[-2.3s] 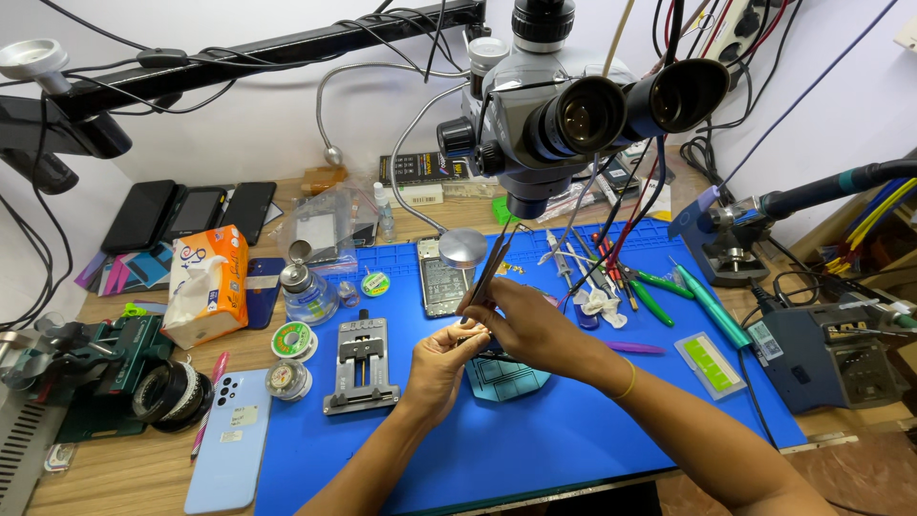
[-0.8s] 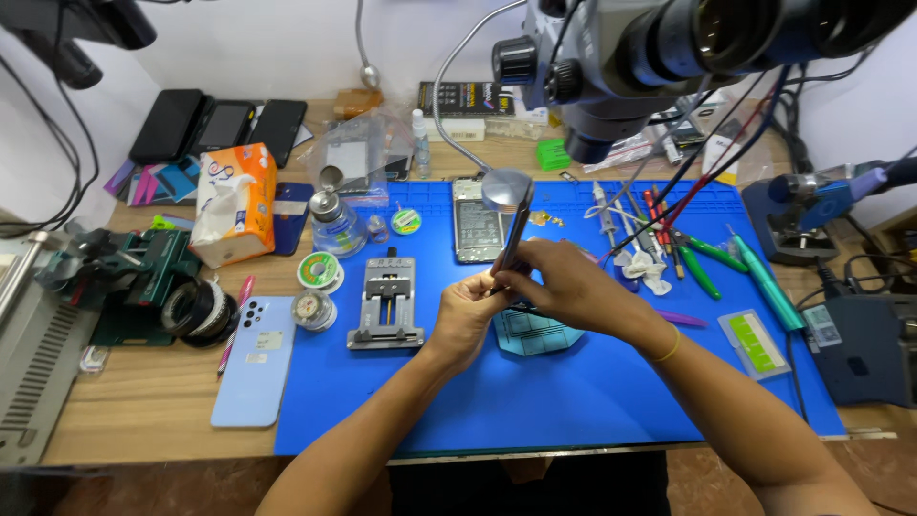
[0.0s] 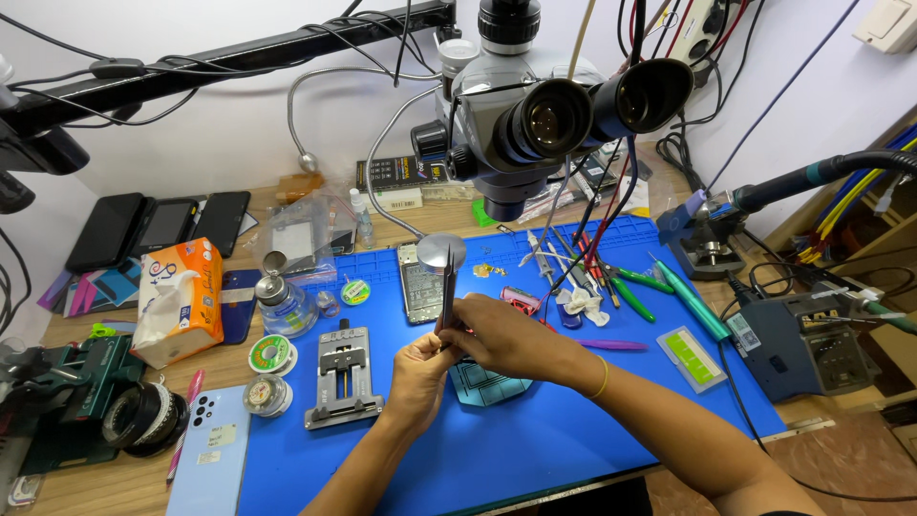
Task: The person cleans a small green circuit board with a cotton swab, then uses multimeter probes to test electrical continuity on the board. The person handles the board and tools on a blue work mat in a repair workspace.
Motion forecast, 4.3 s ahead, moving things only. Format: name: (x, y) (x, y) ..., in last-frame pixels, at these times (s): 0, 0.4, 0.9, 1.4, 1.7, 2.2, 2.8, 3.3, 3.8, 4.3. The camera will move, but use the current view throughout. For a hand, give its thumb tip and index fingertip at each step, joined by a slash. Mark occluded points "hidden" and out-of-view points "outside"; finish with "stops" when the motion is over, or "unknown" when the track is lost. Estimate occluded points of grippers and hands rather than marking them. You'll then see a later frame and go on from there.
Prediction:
metal tweezers: (449, 291) (444, 293) (439, 298) (476, 274) (467, 285) (455, 289) (450, 296) (442, 302) stops
right hand: (441, 335)/(445, 340) (441, 336)/(443, 341) (442, 334)/(442, 339) (449, 318)/(445, 314) (441, 329)/(435, 323) (438, 333)/(433, 332) (437, 339)/(441, 336) (438, 342)/(445, 336) (443, 336)/(441, 337) (445, 336)/(441, 336)

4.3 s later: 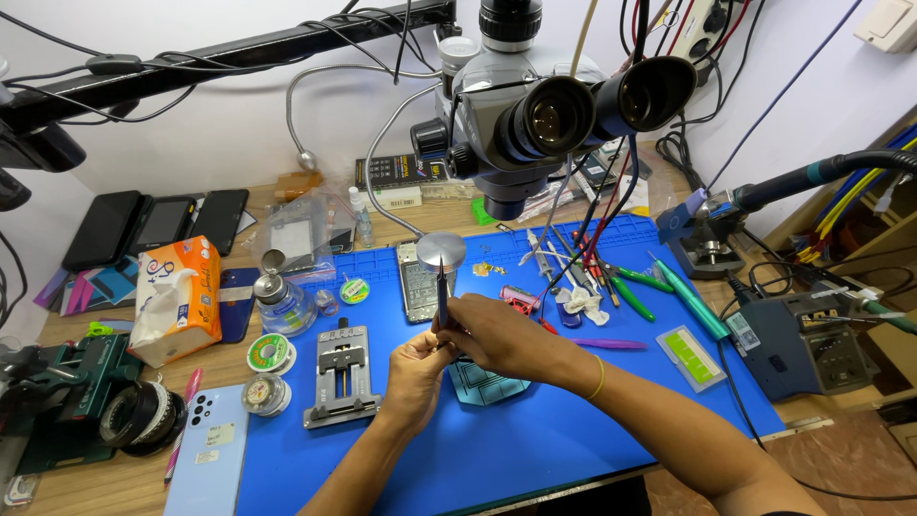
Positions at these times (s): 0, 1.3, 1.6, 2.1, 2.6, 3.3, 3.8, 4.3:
metal tweezers: (441, 295) (442, 292) (442, 292) (442, 293) (443, 291) (465, 281) (583, 283) hidden
left hand: (459, 342)/(452, 348) (467, 341)/(455, 344) (466, 343)/(456, 346) (465, 342)/(454, 345) (463, 343)/(454, 347) (466, 338)/(457, 337) (452, 331)/(449, 330) (440, 322)/(440, 312)
right hand: (446, 336)/(442, 336) (439, 333)/(443, 332) (440, 333)/(441, 332) (439, 331)/(440, 332) (438, 331)/(440, 330) (449, 320)/(437, 315) (599, 297)/(585, 281) (538, 333)/(531, 315)

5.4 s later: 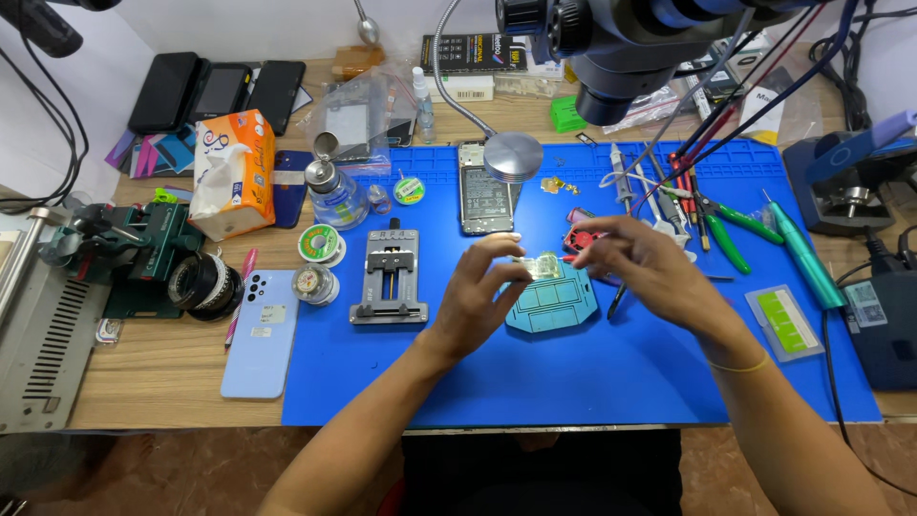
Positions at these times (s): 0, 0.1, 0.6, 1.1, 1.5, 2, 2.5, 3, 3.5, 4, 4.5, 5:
small green circuit board: (539, 268) (544, 274) (540, 308) (540, 308) (540, 308) (540, 308) (540, 308) (540, 308) (540, 308) (540, 308) (578, 318) (517, 240)
opened phone frame with battery: (486, 191) (486, 191) (486, 191) (486, 191) (486, 191) (490, 185) (484, 185) (473, 213) (498, 273) (493, 290) (489, 301) (489, 301)
purple toothbrush: (682, 296) (682, 296) (682, 296) (682, 296) (682, 296) (682, 296) (682, 296) (690, 277) (731, 231) (716, 200) stops
black test probe: (618, 298) (619, 298) (626, 297) (656, 287) (676, 280) (697, 272) stops
red test probe: (576, 259) (577, 259) (584, 260) (599, 267) (599, 267) (599, 267) (599, 267) (599, 267) (599, 267) (599, 267) (599, 267) hidden
left hand: (528, 276)/(527, 274) (537, 284)/(542, 281) (536, 297)/(528, 256) (548, 352)/(542, 259) (490, 239)/(472, 208) (521, 203)/(461, 161) (504, 205)/(458, 160) (496, 244)/(451, 195) (517, 309)/(480, 258) (508, 329)/(482, 282) (467, 189)/(470, 179) (503, 233)/(503, 214)
right hand: (582, 243)/(567, 227) (554, 270)/(543, 242) (613, 253)/(615, 240) (666, 264)/(670, 254) (653, 276)/(665, 268) (536, 333)/(538, 290) (528, 345)/(532, 290) (677, 280)/(683, 272) (732, 223)/(723, 227) (600, 321)/(596, 298) (593, 312)/(592, 300) (536, 235)/(531, 230)

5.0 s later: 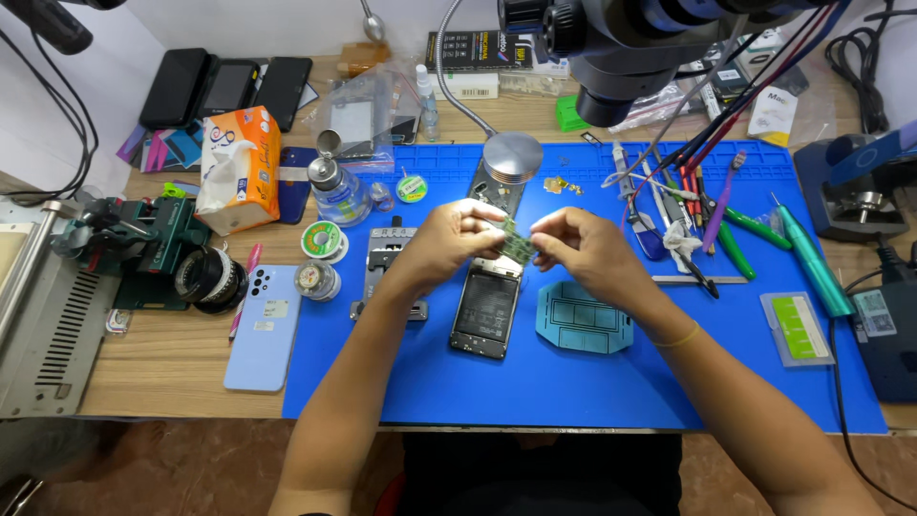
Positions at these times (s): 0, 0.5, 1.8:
small green circuit board: (514, 245) (474, 217) (510, 245)
left hand: (503, 236)/(505, 217) (466, 226)/(463, 194) (517, 251)/(513, 255)
right hand: (536, 239)/(532, 234) (501, 195)/(503, 173) (564, 234)/(563, 217)

